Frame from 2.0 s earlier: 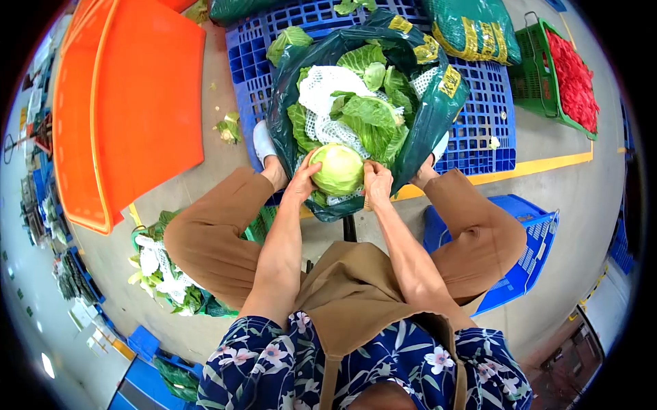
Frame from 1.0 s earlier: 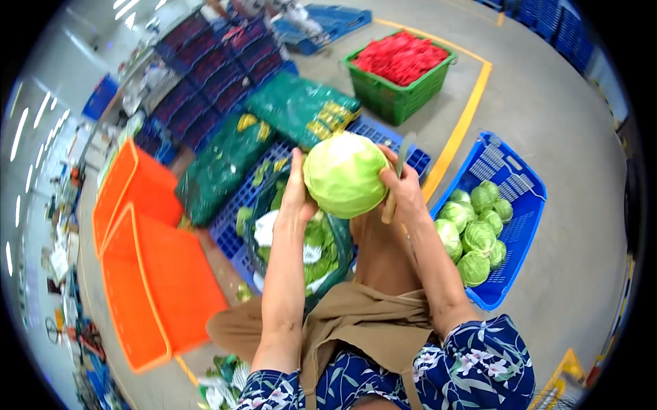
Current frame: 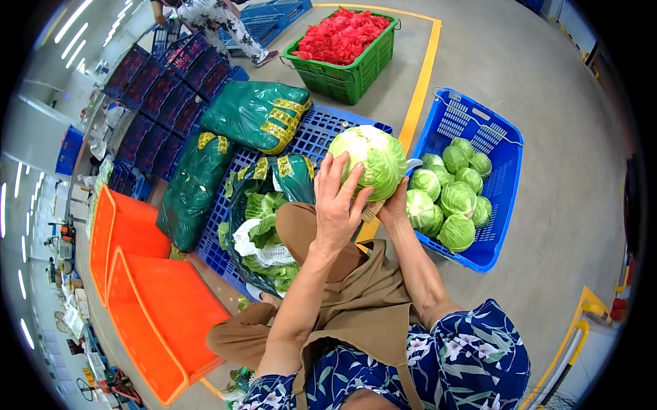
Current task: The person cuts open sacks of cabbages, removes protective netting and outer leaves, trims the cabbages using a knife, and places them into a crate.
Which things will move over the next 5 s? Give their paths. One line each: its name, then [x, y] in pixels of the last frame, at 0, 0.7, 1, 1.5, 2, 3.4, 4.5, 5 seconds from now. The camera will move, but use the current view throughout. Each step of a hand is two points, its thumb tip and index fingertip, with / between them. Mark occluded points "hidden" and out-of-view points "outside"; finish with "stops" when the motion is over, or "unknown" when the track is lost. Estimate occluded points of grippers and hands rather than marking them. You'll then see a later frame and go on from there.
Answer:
pale green cabbage: [368, 162] [389, 167] [403, 178] [451, 192] [431, 152] hidden hidden hidden
pale green cabbage: hidden hidden hidden hidden hidden [270, 200] [256, 255] [254, 249]
curved knife with wooden handle: [395, 184] [410, 192] [395, 223] [445, 231] [427, 169] [284, 184] [276, 224] [292, 204]
white foam net sleeve: hidden hidden hidden hidden hidden [278, 200] [291, 247] [298, 235]
opened green plastic sack: [267, 220] [267, 220] [267, 220] [267, 220] [272, 232] [289, 226] stops
left hand: [366, 190]/[360, 169] [378, 189]/[375, 186] [322, 153]/[324, 155] [263, 249]/[262, 248] [282, 257]/[275, 255] [259, 190]/[259, 198] [266, 251]/[262, 251] [252, 246]/[246, 249]
right hand: [409, 177]/[377, 160] [421, 182]/[399, 169] [433, 192]/[407, 179] [466, 208]/[453, 208] [419, 151]/[412, 151] [276, 193]/[274, 185] [273, 240]/[270, 235] [292, 205]/[291, 201]

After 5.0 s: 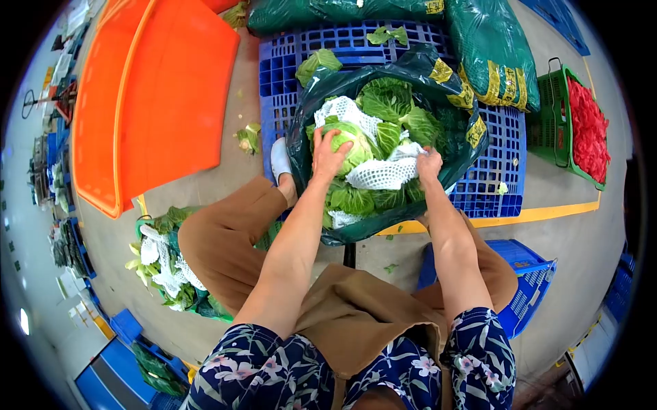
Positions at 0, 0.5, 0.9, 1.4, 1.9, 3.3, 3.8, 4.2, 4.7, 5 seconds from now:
pale green cabbage: [346, 148] [346, 151] [352, 155] [352, 151] [355, 151] [356, 156] [357, 162] [356, 172] [351, 164] [362, 164]
curved knife with wooden handle: [423, 153] [430, 141] [438, 126] [381, 162] [381, 171] [396, 171] [379, 147] [395, 138] [402, 141] [402, 150]
white foam net sleeve: [385, 171] [418, 169] [427, 167] stops
left hand: [350, 145]/[337, 133] [344, 147]/[330, 133] [350, 166]/[340, 135] [360, 166]/[343, 132] [363, 167]/[346, 130] [358, 174]/[340, 134] [364, 184]/[342, 150] [359, 194]/[339, 163] [328, 173]/[319, 155] [372, 173]/[342, 152]
right hand: [423, 155]/[425, 148] [431, 145]/[439, 147] [430, 138]/[449, 135] [379, 169]/[385, 164] [378, 176]/[382, 170] [383, 171]/[394, 172] [365, 144]/[381, 149] [384, 135]/[394, 141] [387, 141]/[398, 147] [390, 154]/[396, 156]

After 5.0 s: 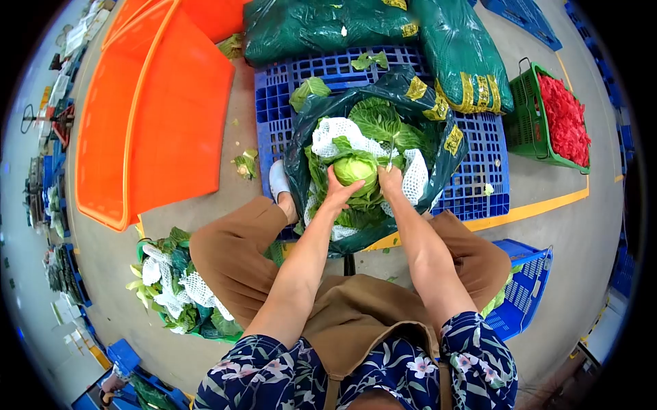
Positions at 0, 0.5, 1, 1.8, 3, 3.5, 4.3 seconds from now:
pale green cabbage: [355, 174] [343, 177] [345, 178] [356, 257] [381, 263] [339, 226] [376, 268]
curved knife with wooden handle: [390, 162] [392, 158] [390, 140] [368, 168] [410, 165] [407, 205] [423, 156]
broad light green cabbage leaf: hidden hidden hidden hidden hidden [346, 213] [418, 124]
left hand: [365, 181]/[336, 166] [329, 175]/[326, 168] [317, 185]/[323, 158] [332, 270]/[328, 215] [353, 267]/[365, 224] [290, 236]/[323, 211] [332, 271]/[362, 230]
right hand: [379, 166]/[384, 168] [382, 163]/[387, 166] [369, 163]/[386, 144] [356, 207]/[361, 205] [397, 194]/[400, 193] [389, 208]/[389, 210] [413, 142]/[408, 137]

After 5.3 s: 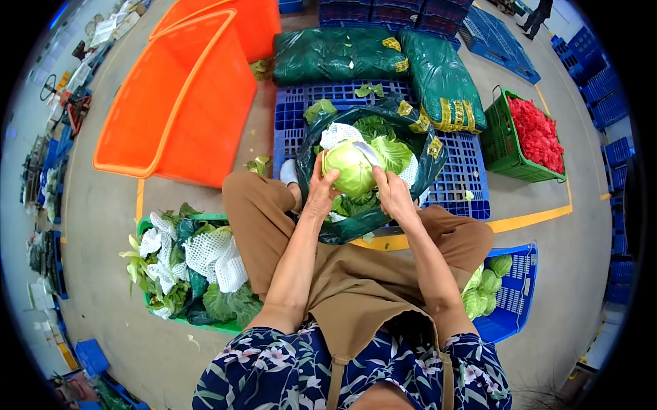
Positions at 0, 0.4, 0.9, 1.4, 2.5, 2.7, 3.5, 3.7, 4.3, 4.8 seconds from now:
pale green cabbage: [351, 168] [351, 168] [354, 165] [351, 160] [364, 159] [419, 169] [473, 307] [492, 286] hidden hidden
curved knife with wooden handle: [374, 162] [379, 171] [364, 165] [347, 173] [404, 171] [454, 198] [468, 336] [471, 292] [450, 144] [389, 144]
opened green plastic sack: [370, 166] [370, 166] [370, 166] [370, 166] [370, 166] [370, 166] [375, 168] [360, 174] [367, 170] [362, 143]
left hand: [337, 169]/[327, 151] [343, 172]/[329, 153] [345, 171]/[327, 152] [335, 166]/[322, 149] [330, 151]/[347, 147] [425, 161]/[427, 135] [351, 190]/[346, 189] [312, 212]/[304, 212] [318, 208]/[305, 214] [358, 153]/[349, 161]
right hand: [374, 170]/[381, 185] [357, 184]/[385, 186] [363, 174]/[369, 191] [348, 180]/[358, 188] [409, 156]/[391, 157] [466, 189]/[446, 174] [480, 329]/[473, 330] [497, 300]/[492, 307] [436, 148]/[446, 156] [379, 154]/[381, 154]

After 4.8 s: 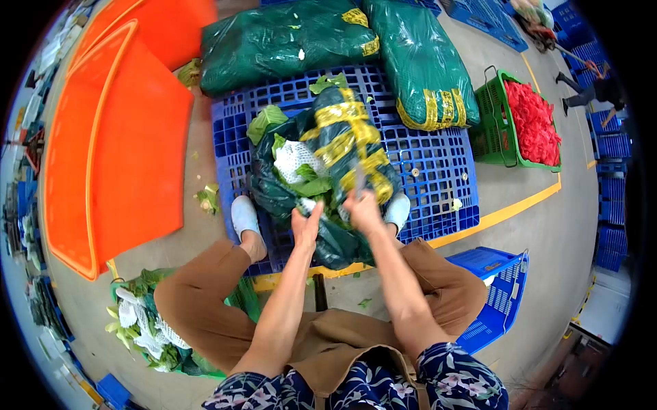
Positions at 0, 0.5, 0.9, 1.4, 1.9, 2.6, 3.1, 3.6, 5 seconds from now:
curved knife with wooden handle: [358, 187] [398, 242] [431, 222] [414, 228] [395, 234] [364, 236] [344, 261] [437, 231] [329, 36]
opened green plastic sack: [323, 174] [314, 196] [136, 301] [149, 325] [153, 330] [140, 344] [150, 329] [147, 335] [148, 341]
crumpled green cabbage leaf: [266, 123] [266, 123] [266, 123] [266, 123] [266, 123] [266, 123] [266, 123] [266, 123] [265, 72]
left hand: [318, 202]/[308, 206] [306, 211]/[304, 193] [87, 325]/[71, 303] unknown
right hand: [346, 203]/[348, 202] [374, 238]/[377, 234] [414, 216]/[408, 211] unknown

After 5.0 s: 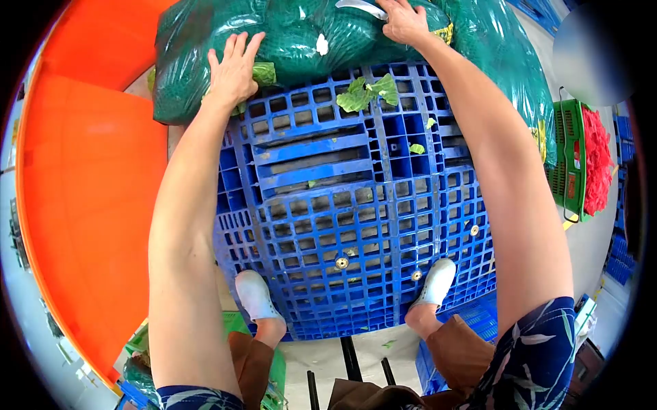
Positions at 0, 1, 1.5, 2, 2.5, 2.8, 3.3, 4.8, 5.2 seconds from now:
curved knife with wooden handle: [370, 10] [370, 9] [329, 258] [357, 333] [373, 352] [403, 357] [341, 274] [284, 217] [412, 292]
full green sack with yellow tape: [298, 43] [296, 42] [312, 142] [316, 238] stops
crumpled green cabbage leaf: [257, 78] [249, 74] [196, 189] outside [218, 397] hidden hidden hidden hidden
left hand: [244, 78]/[257, 46] [239, 75]/[246, 65] [183, 187]/[190, 175] outside [224, 398]/[209, 395] outside/[199, 409] [202, 272]/[188, 257] outside/[194, 404] [196, 380]/[183, 360]
right hand: [387, 18]/[380, 0] [377, 31]/[382, 30] [324, 276]/[330, 270] [347, 342]/[348, 335] [356, 357]/[359, 348] [383, 360]/[388, 349] [322, 273]/[327, 267] [300, 232]/[301, 220] [413, 298]/[420, 293]

